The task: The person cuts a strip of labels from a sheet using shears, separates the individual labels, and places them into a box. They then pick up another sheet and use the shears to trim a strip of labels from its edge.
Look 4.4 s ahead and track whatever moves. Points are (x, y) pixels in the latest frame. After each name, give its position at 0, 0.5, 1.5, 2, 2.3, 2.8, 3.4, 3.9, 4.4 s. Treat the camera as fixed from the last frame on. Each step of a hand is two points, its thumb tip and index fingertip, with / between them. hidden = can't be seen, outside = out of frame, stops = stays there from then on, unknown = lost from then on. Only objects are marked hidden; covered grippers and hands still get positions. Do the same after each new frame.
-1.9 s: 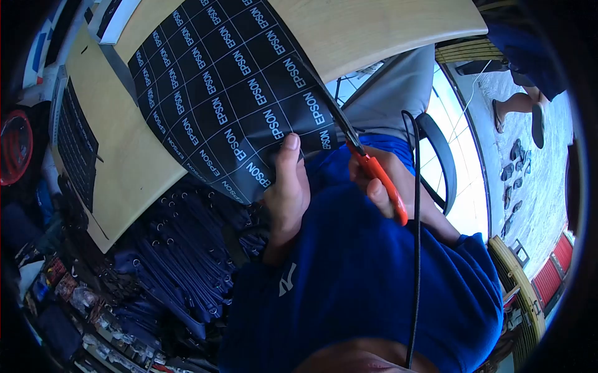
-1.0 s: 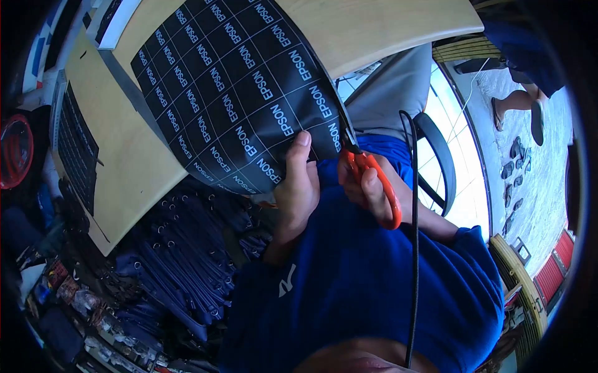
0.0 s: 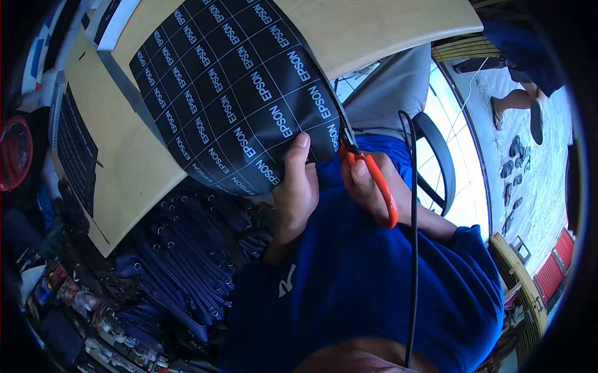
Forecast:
black EPSON label sheet: (229, 91) (233, 91) (243, 93) (245, 93) (248, 95) hidden hidden hidden hidden
orange-handled shears: (353, 150) (357, 148) (359, 142) (361, 141) (362, 138) (365, 135) (370, 127) (370, 125) (376, 121)
left hand: (302, 138)/(296, 113) (295, 143)/(298, 120) (296, 156)/(303, 122) (299, 150)/(304, 123) (306, 159)/(309, 129) unknown
right hand: (354, 166)/(356, 187) (362, 173)/(351, 178) (363, 168)/(357, 177) (353, 152)/(357, 181) (363, 156)/(360, 177) (361, 139)/(362, 178) (372, 135)/(367, 163) (369, 125)/(367, 166) (371, 132)/(357, 153)

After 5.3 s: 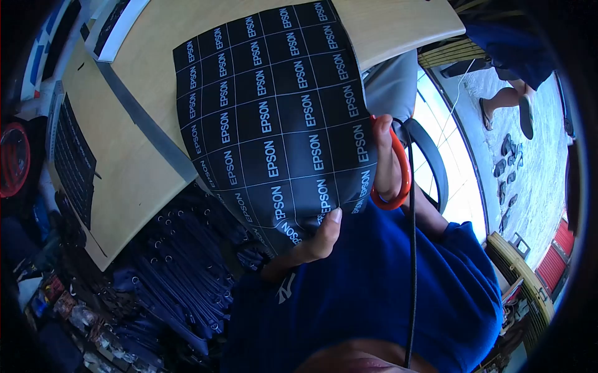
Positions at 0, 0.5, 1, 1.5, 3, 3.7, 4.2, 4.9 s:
black EPSON label sheet: hidden hidden hidden hidden (223, 96) (244, 93) (220, 83) (195, 95)
orange-handled shears: (374, 121) (376, 117) (381, 111) (382, 109) (400, 89) (416, 75) (398, 73) (381, 91)
right hand: (380, 111)/(357, 157) (387, 110)/(358, 153) (392, 94)/(367, 159) (393, 106)/(363, 148) (373, 106)/(390, 114) (399, 90)/(406, 84) (398, 101)/(406, 83) (387, 119)/(392, 96)

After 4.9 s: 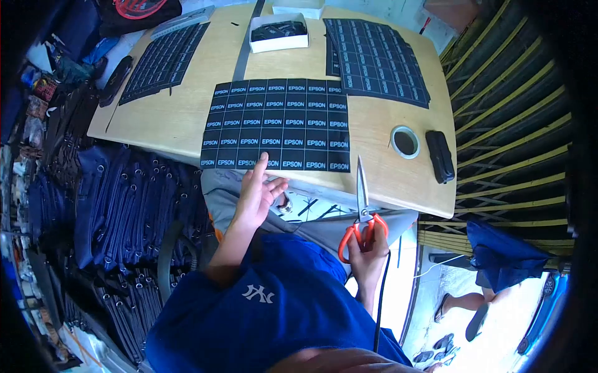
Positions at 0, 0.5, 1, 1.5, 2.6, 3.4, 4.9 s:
black EPSON label sheet: (275, 126) (263, 135) (261, 137) (258, 138) (263, 149) (271, 150) (272, 150)
orange-handled shears: (363, 214) (354, 222) (345, 248) (316, 259) (304, 238) (310, 237) (309, 237)
left hand: (262, 155)/(272, 165) (259, 169)/(261, 182) (308, 180)/(315, 191) (294, 187)/(298, 188) (300, 200)/(301, 196) (306, 205)/(306, 197) (306, 205)/(304, 195)
right hand: (354, 233)/(367, 222) (334, 244)/(348, 234) (328, 266)/(331, 251) (303, 276)/(303, 265) (291, 261)/(290, 245) (298, 260)/(295, 244) (301, 250)/(297, 258)

